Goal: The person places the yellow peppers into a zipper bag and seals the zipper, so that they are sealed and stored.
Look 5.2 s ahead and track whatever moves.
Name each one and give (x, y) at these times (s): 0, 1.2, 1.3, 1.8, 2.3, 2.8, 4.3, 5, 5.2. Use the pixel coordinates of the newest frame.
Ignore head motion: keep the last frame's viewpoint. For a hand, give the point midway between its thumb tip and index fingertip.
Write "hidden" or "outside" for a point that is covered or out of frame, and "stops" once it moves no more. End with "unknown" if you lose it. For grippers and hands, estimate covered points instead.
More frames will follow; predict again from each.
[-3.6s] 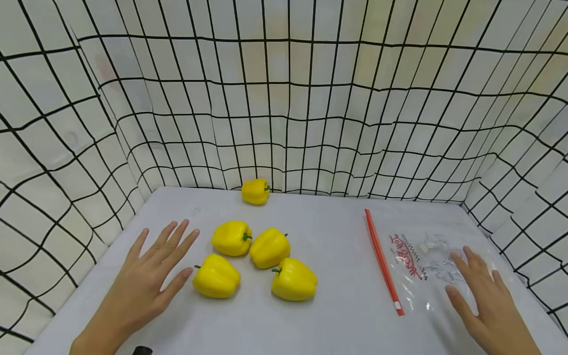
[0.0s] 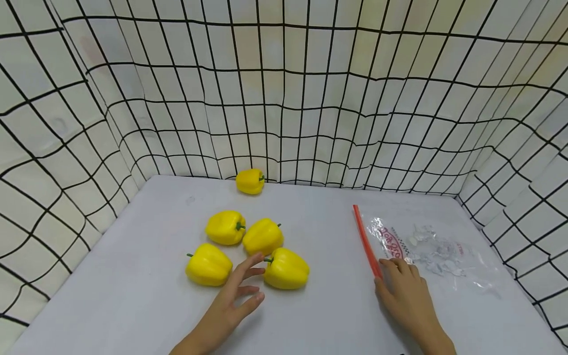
yellow bell pepper: (287, 269) (287, 269) (287, 269) (294, 272) (305, 277) (326, 268) (352, 253) (353, 259) (357, 263)
left hand: (253, 272) (265, 268) (267, 268) (273, 266) (288, 272) (307, 261) (331, 248) (334, 254) (338, 257)
right hand: (365, 268) (363, 274) (362, 275) (363, 274) (366, 272) (368, 271) (367, 270) (377, 265) (380, 265)

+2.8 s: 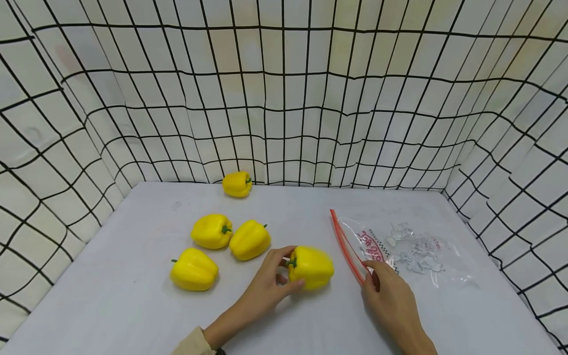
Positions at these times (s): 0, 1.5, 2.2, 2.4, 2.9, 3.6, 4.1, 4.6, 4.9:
yellow bell pepper: (311, 268) (338, 251) (339, 257) (343, 262) (344, 264) (348, 255) (354, 247) stops
left hand: (292, 262) (317, 248) (320, 253) (324, 256) (326, 260) (329, 251) (336, 244) stops
right hand: (354, 269) (353, 268) (363, 262) stops

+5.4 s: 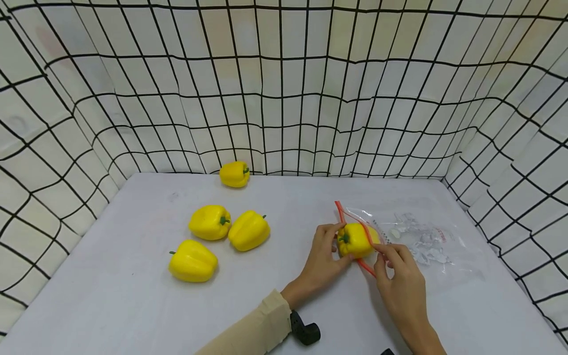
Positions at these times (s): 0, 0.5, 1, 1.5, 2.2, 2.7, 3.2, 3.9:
yellow bell pepper: (358, 241) (359, 240) (364, 240) (370, 240) (376, 235) stops
left hand: (338, 240) (339, 239) (340, 243) (343, 244) (345, 246) (328, 248) (292, 235) (260, 224)

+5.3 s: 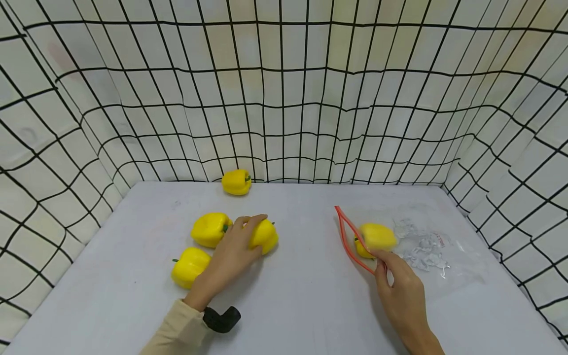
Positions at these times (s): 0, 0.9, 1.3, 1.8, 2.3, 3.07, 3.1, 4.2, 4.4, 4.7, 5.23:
yellow bell pepper: (260, 238) (280, 247) (294, 251) (316, 248) (333, 249) (343, 251) (343, 251) (347, 247) (347, 246) (349, 243) (353, 240)
left hand: (254, 231) (269, 237) (281, 240) (301, 237) (315, 240) (324, 246) (324, 246) (323, 248) (324, 250) (323, 245) (326, 241)

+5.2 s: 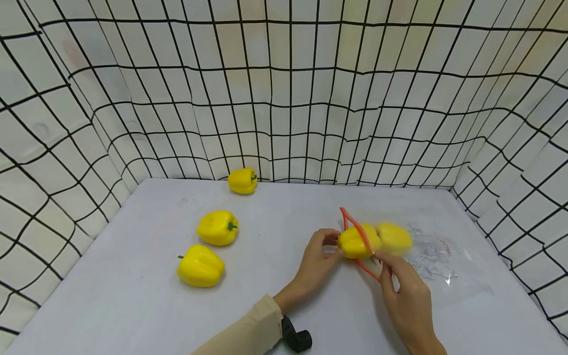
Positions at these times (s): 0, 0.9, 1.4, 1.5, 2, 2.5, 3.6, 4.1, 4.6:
yellow bell pepper: (359, 242) (367, 242) (375, 244) (377, 244) stops
left hand: (331, 242) (335, 240) (342, 247) (343, 248) (344, 249) (343, 250) (298, 255) (270, 231) (238, 218)

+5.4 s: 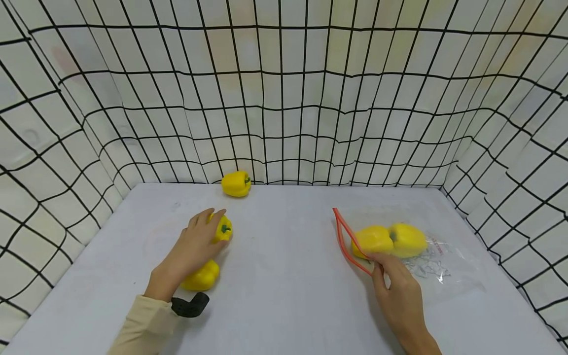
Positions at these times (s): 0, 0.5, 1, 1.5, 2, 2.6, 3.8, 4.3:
yellow bell pepper: (214, 230) (215, 230) (223, 224) (233, 218) (243, 221) (253, 228) (288, 232) (304, 235)
left hand: (216, 225) (213, 227) (217, 219) (224, 213) (234, 220) (242, 227) (272, 230) (288, 233)

